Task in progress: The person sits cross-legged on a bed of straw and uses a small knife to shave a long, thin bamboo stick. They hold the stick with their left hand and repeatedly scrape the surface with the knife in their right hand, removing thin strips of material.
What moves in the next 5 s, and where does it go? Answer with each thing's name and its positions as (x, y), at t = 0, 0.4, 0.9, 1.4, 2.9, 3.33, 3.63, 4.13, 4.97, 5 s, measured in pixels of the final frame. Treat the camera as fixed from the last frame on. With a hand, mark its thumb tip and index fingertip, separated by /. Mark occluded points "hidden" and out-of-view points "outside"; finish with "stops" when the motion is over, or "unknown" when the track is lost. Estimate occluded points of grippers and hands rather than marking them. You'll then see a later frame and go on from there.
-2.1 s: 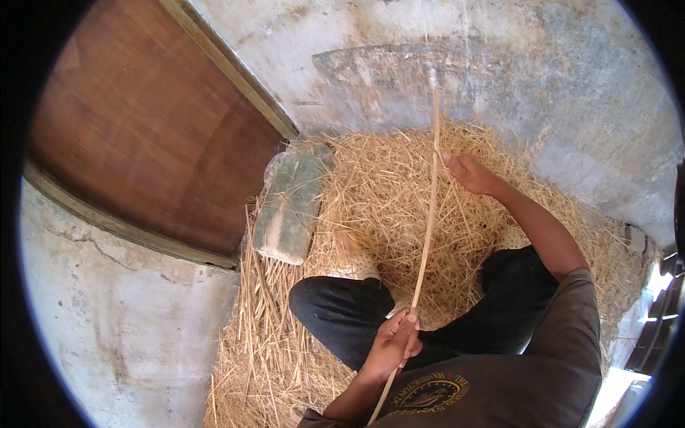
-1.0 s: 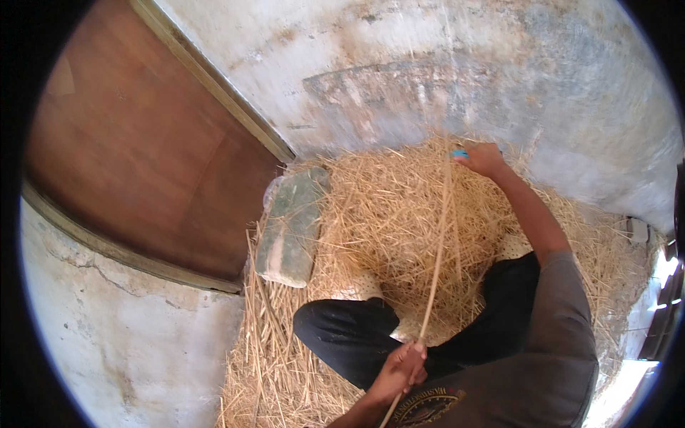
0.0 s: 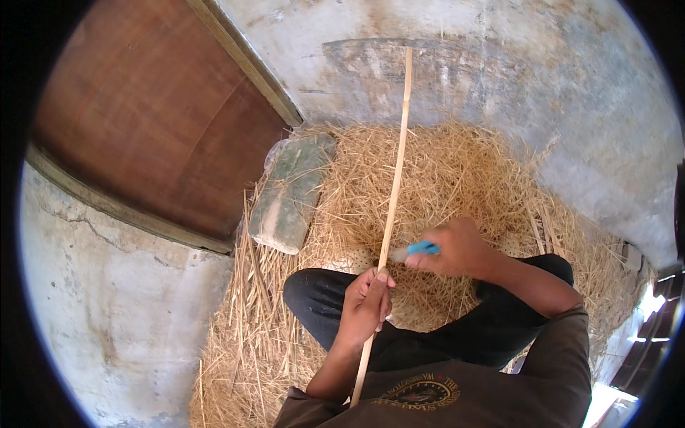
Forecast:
long thin bamboo stick: (391, 219) (402, 224) (401, 231) (419, 237) (388, 213) (402, 225) (404, 231) (416, 238) (400, 244) (401, 245)
small blue-handled knife: (418, 249) (415, 237) (416, 209) (450, 142) (486, 147) (423, 215) (422, 215) (444, 167) (414, 262) (415, 254)
left hand: (380, 273)/(392, 284) (391, 281)/(401, 293) (394, 279)/(401, 293) (408, 290)/(413, 304) (377, 281)/(393, 287) (393, 281)/(406, 281) (396, 288)/(407, 288) (407, 301)/(418, 305) (379, 296)/(401, 282) (380, 296)/(402, 283)
right hand: (413, 258)/(438, 246) (406, 251)/(439, 229) (412, 225)/(441, 198) (441, 153)/(467, 153) (467, 148)/(486, 164) (407, 248)/(440, 230) (406, 252)/(440, 233) (437, 171)/(463, 174) (405, 282)/(435, 258) (405, 278)/(436, 256)

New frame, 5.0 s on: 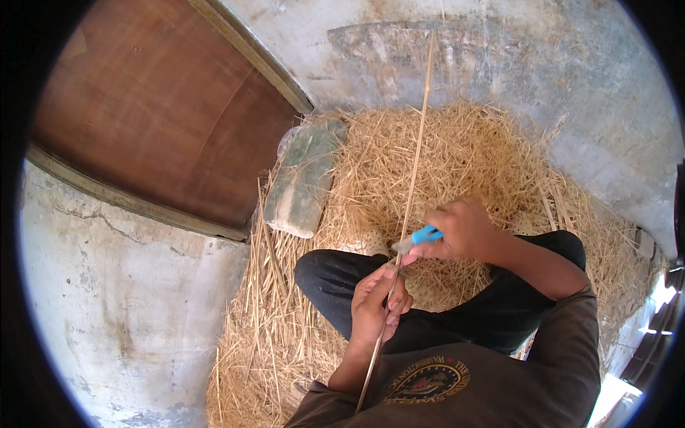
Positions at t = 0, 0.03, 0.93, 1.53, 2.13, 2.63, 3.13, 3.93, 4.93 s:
long thin bamboo stick: (407, 217) (407, 218) (415, 220) (412, 219) (420, 201) (446, 218) (408, 211) (442, 228) (408, 213)
small blue-handled knife: (422, 236) (422, 228) (433, 187) (431, 204) (429, 222) (426, 218) (424, 213) (481, 112) (431, 194)
left hand: (387, 269)/(409, 256) (387, 269)/(409, 256) (406, 282)/(419, 270) (396, 291)/(414, 280) (402, 274)/(421, 270) (413, 305)/(430, 299) (393, 279)/(411, 265) (415, 305)/(433, 297) (392, 279)/(411, 280)
right hand: (413, 256)/(443, 233) (413, 252)/(444, 230) (423, 206)/(453, 188) (516, 105)/(531, 130) (422, 232)/(456, 214) (502, 98)/(517, 126) (412, 245)/(446, 225) (467, 112)/(488, 131) (419, 220)/(453, 207)

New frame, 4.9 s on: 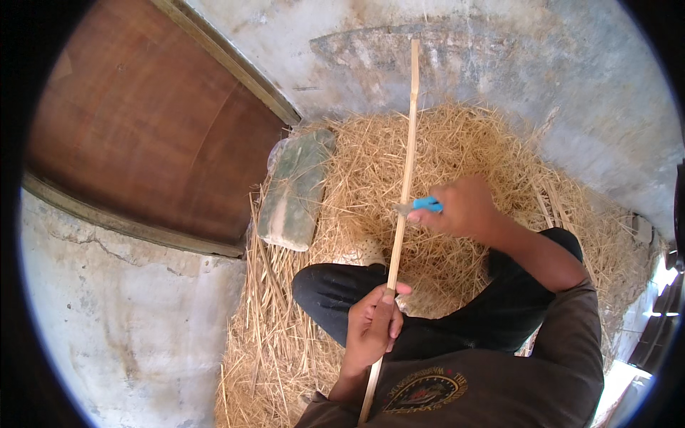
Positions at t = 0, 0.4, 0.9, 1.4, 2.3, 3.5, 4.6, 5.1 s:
long thin bamboo stick: (400, 227) (407, 230) (434, 235) (397, 223) (420, 232) (464, 254) (406, 232) (403, 235)
small blue-handled knife: (423, 204) (426, 202) (466, 124) (443, 191) (443, 163) (508, 102) (418, 222) (420, 203)
left hand: (387, 295)/(407, 294) (391, 302)/(412, 296) (408, 322)/(427, 318) (382, 302)/(399, 290) (401, 314)/(416, 301) (422, 349)/(436, 332) (400, 301)/(405, 277) (403, 301)/(405, 279)
right hand: (412, 233)/(446, 216) (414, 215)/(447, 202) (451, 128)/(479, 137) (436, 193)/(460, 194) (429, 177)/(459, 177) (489, 96)/(497, 117) (408, 236)/(439, 217) (407, 219)/(440, 206)

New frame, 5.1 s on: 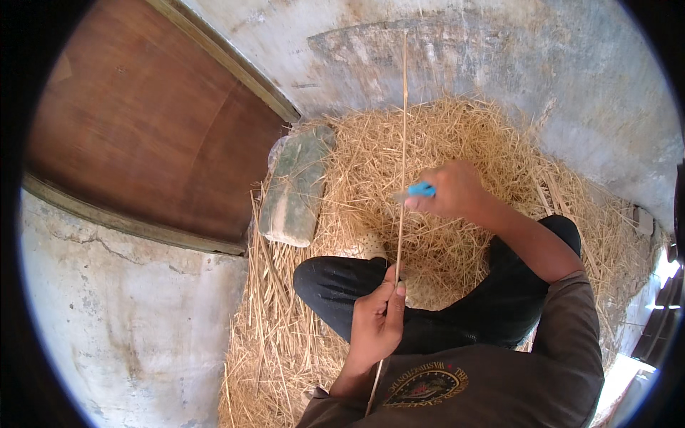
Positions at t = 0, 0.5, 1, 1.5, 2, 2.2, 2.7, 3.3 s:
long thin bamboo stick: (401, 221) (421, 229) (446, 217) (408, 194) (428, 204) (433, 205) (400, 187) (388, 195)
small blue-handled knife: (417, 190) (446, 119) (517, 100) (456, 121) (459, 106) (459, 107) (500, 111) (408, 192)
left hand: (402, 287)/(404, 266) (415, 302)/(418, 278) (406, 314)/(415, 291) (394, 280)/(406, 263) (405, 312)/(408, 293) (414, 314)/(417, 299) (384, 281)/(399, 269) (383, 286)/(394, 268)
right hand: (405, 207)/(438, 194) (432, 126)/(459, 133) (496, 90)/(515, 108) (445, 126)/(468, 137) (449, 114)/(469, 110) (455, 108)/(474, 106) (482, 103)/(502, 128) (396, 204)/(434, 188)

